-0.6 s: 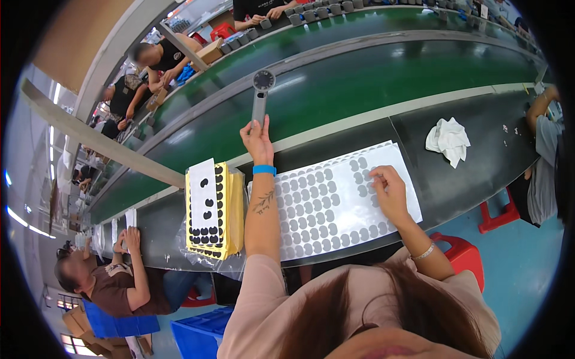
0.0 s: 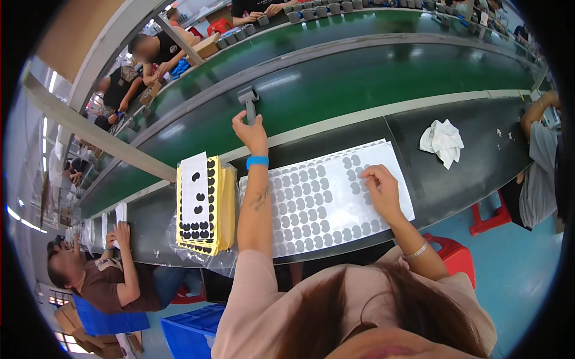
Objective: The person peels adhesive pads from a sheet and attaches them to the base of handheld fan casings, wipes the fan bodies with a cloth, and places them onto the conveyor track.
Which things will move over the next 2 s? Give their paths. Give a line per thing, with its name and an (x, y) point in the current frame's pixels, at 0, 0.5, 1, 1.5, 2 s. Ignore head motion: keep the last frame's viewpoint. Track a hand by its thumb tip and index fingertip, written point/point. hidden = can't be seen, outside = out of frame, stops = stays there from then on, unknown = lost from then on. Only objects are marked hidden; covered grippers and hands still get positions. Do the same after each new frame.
gray handheld fan casing: (249, 105) (262, 109) stops
left hand: (258, 115)/(245, 113) (318, 239)/(307, 247) outside unknown

